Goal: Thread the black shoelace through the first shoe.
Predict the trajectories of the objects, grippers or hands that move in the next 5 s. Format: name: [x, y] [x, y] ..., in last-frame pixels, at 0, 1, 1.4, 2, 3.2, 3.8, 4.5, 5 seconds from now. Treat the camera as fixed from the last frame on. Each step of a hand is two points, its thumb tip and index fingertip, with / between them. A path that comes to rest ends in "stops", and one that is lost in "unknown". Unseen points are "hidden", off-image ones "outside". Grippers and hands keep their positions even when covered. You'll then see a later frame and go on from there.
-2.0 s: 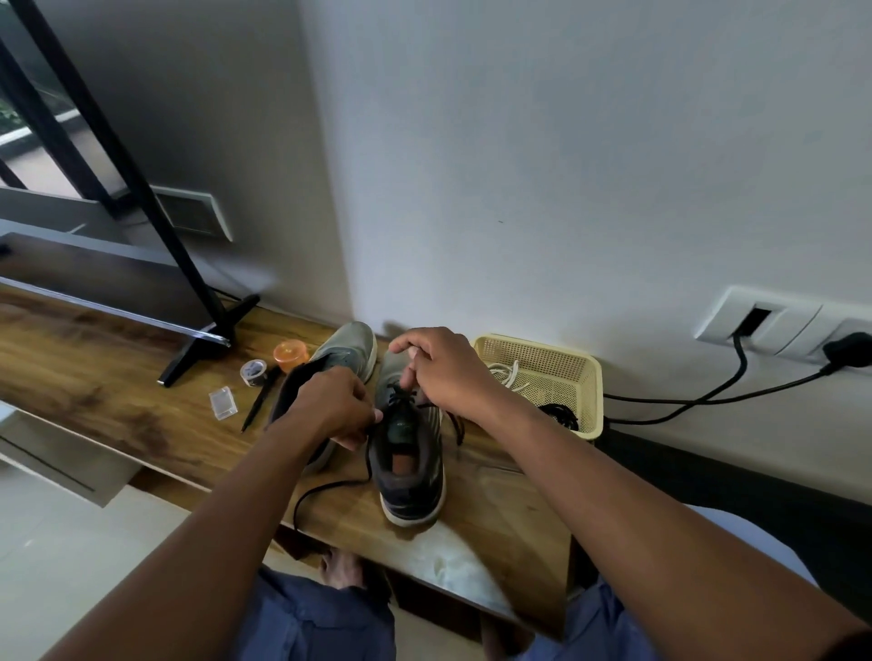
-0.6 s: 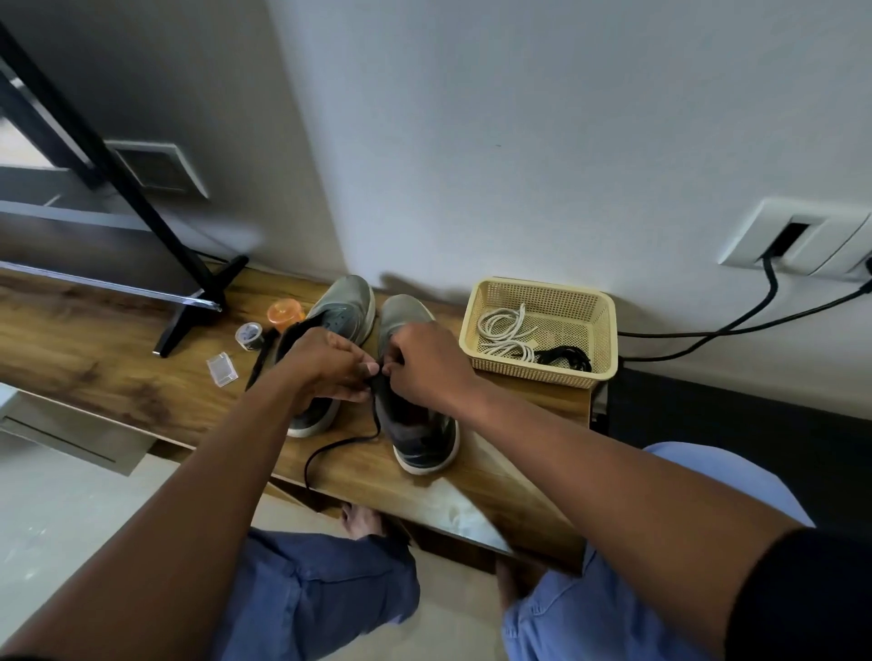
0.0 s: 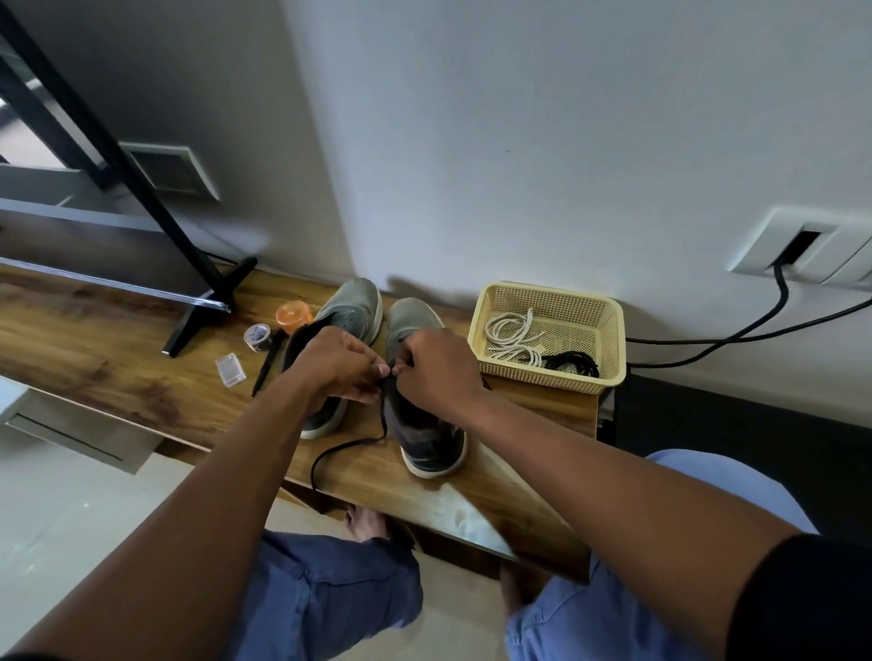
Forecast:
grey and black sneaker: [422, 390] [422, 393] [422, 392] [403, 402] stops
black shoelace: [384, 398] [387, 380] [387, 375] [375, 368] [372, 361] [378, 358] [364, 360] [382, 366]
left hand: [384, 372]/[383, 375] [368, 378]/[383, 374] [371, 383]/[382, 378] [356, 359]/[364, 361] [304, 333]/[312, 341] [358, 349]/[362, 357] [308, 287]/[292, 302] [365, 370]/[367, 385]
right hand: [398, 367]/[405, 374] [385, 381]/[409, 357] [384, 375]/[385, 360] [388, 385]/[394, 347] [398, 403]/[404, 356] [387, 397]/[402, 356] [399, 407]/[408, 354] [395, 408]/[418, 351]

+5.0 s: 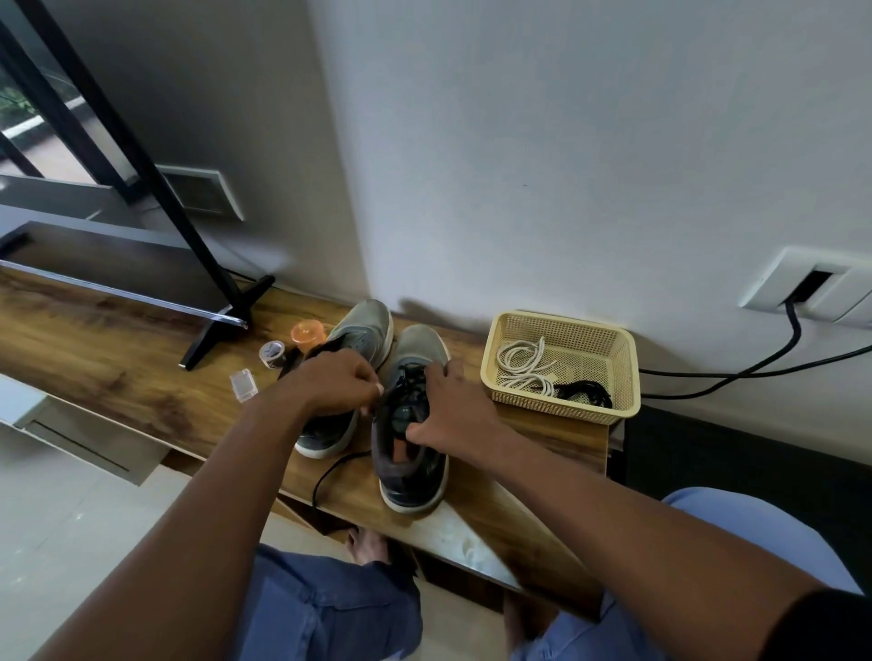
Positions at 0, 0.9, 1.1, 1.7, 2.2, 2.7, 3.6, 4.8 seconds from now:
black shoelace: [395, 388] [382, 392] [391, 396] [388, 406] [384, 399] [392, 391] [395, 366] [403, 389]
left hand: [378, 391]/[380, 406] [358, 313]/[338, 345] [408, 364]/[380, 384] [363, 403]/[375, 408] [373, 373]/[368, 389] [385, 298]/[368, 348] [289, 273]/[295, 280] [383, 365]/[384, 366]
right hand: [406, 431]/[430, 375] [409, 435]/[427, 378] [397, 430]/[423, 378] [407, 412]/[407, 389] [415, 417]/[412, 386] [372, 346]/[378, 355] [396, 352]/[411, 374] [433, 413]/[438, 412]

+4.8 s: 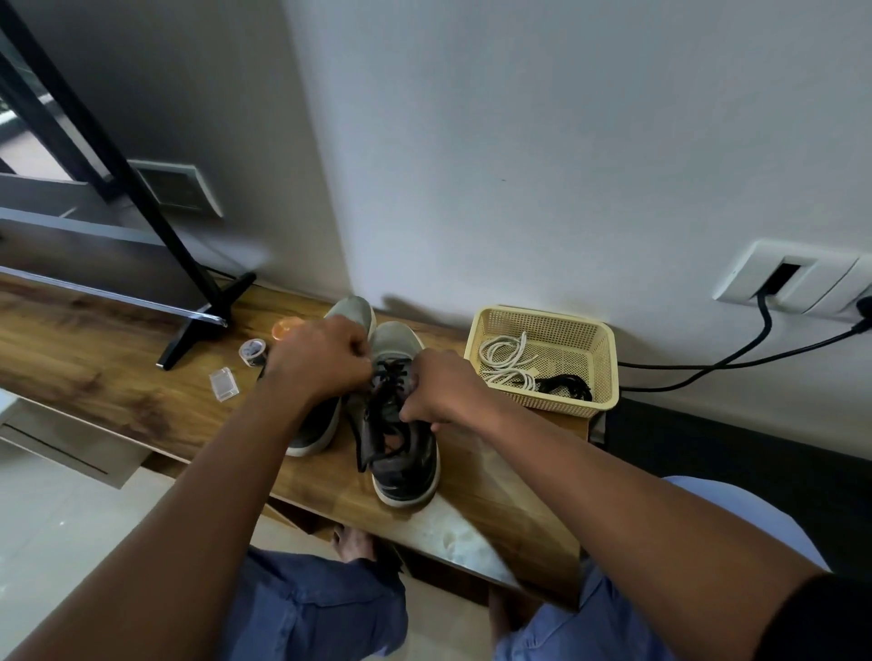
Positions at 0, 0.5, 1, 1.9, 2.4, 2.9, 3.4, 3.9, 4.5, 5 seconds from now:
black shoelace: [383, 384] [383, 384] [388, 409] [404, 389] [409, 384] [410, 383] [406, 380] stops
left hand: [362, 360]/[363, 362] [363, 359]/[368, 360] [395, 389]/[399, 387] [406, 389]/[406, 390] [402, 388]/[395, 390] [415, 391]/[393, 393] [411, 391]/[392, 395] [401, 391]/[390, 402] [389, 389]/[387, 396] [401, 390]/[395, 400]
right hand: [413, 408]/[419, 407] [405, 405]/[414, 396] [416, 391]/[422, 389] [429, 401]/[433, 387] [424, 395]/[425, 385] [425, 387]/[413, 386] [421, 395]/[413, 389] stops

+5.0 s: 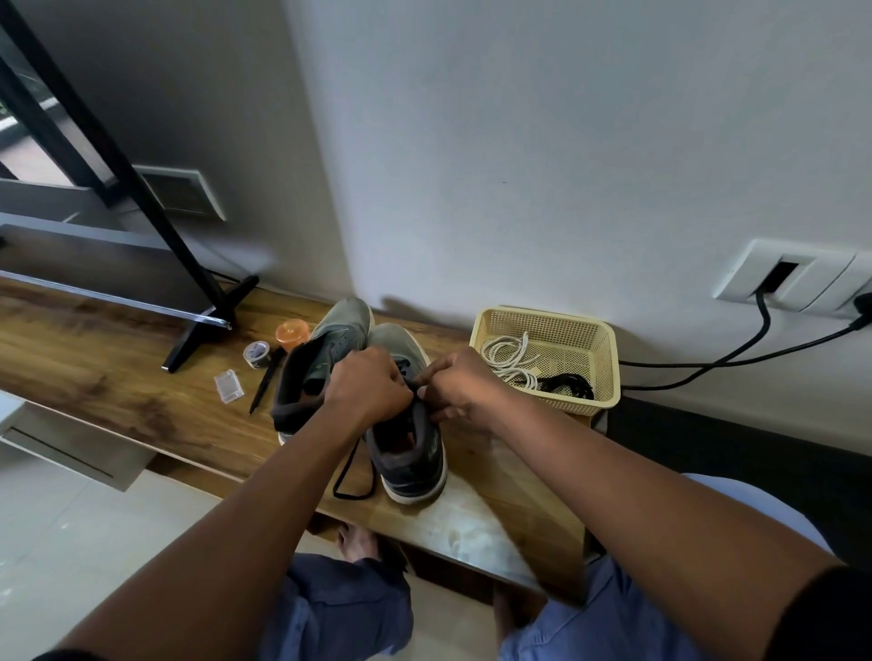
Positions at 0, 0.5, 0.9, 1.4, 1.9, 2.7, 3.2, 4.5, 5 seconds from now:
left hand: [405, 390]/[399, 400] [412, 393]/[398, 403] [417, 390]/[395, 399] [395, 389]/[399, 397] [400, 386]/[397, 395] [401, 390]/[396, 400] [402, 392]/[401, 401] [408, 385]/[398, 368] [409, 384]/[404, 380]
right hand: [426, 394]/[420, 388] [426, 392]/[418, 388] [418, 400]/[412, 387] [415, 392]/[424, 395] [420, 391]/[427, 397] [420, 402]/[416, 390] [413, 403]/[410, 385] [407, 411]/[418, 404] [409, 380]/[407, 383]

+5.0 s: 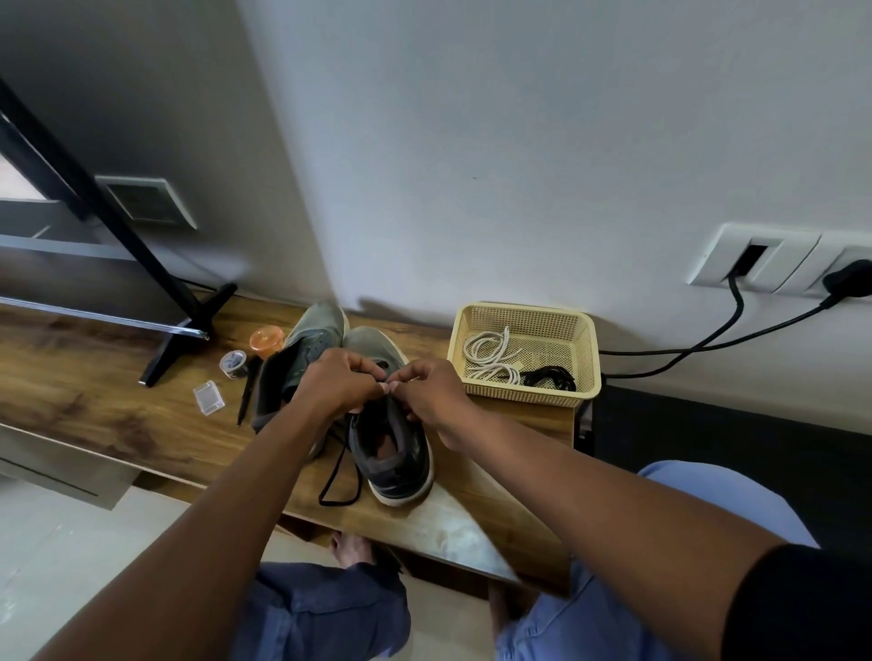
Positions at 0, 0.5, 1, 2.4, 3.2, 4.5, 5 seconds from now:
black shoelace: [386, 386] [394, 376] [382, 388] [388, 372] [377, 373] stops
left hand: [390, 386]/[385, 382] [387, 389]/[391, 381] [389, 407]/[404, 380] [394, 416]/[378, 361] [374, 397]/[353, 377] [371, 390]/[361, 377] [340, 388]/[330, 400]
right hand: [389, 382]/[388, 385] [423, 341]/[412, 338] [393, 392]/[402, 380] [415, 294]/[409, 298] [386, 401]/[399, 368] [407, 374]/[407, 371] [393, 378]/[411, 374]

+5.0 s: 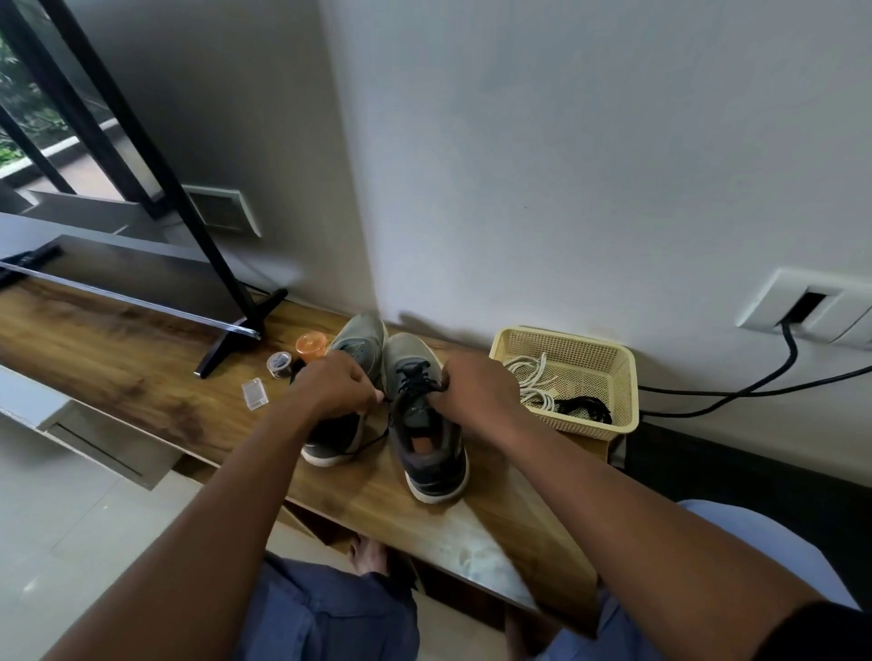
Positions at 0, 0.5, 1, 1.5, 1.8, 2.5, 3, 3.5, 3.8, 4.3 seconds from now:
black shoelace: [411, 386] [409, 380] [411, 363] [417, 363] [427, 360] [431, 360] [431, 362] [430, 367] [430, 368] [438, 339]
left hand: [379, 396]/[369, 407] [367, 295]/[379, 304] [384, 217]/[409, 198] [408, 259]/[401, 268] [394, 252]/[388, 258] [408, 287]/[409, 288] [407, 289]/[412, 286] [402, 274]/[416, 285] [405, 275]/[416, 287] [431, 377]/[442, 349]
right hand: [430, 393]/[447, 390] [442, 328]/[422, 315] [424, 235]/[400, 238] [420, 269]/[425, 269] [401, 302]/[398, 310] [421, 287]/[417, 293] [414, 292]/[413, 298] [417, 287]/[416, 291] [414, 292]/[411, 296] [430, 249]/[426, 259]

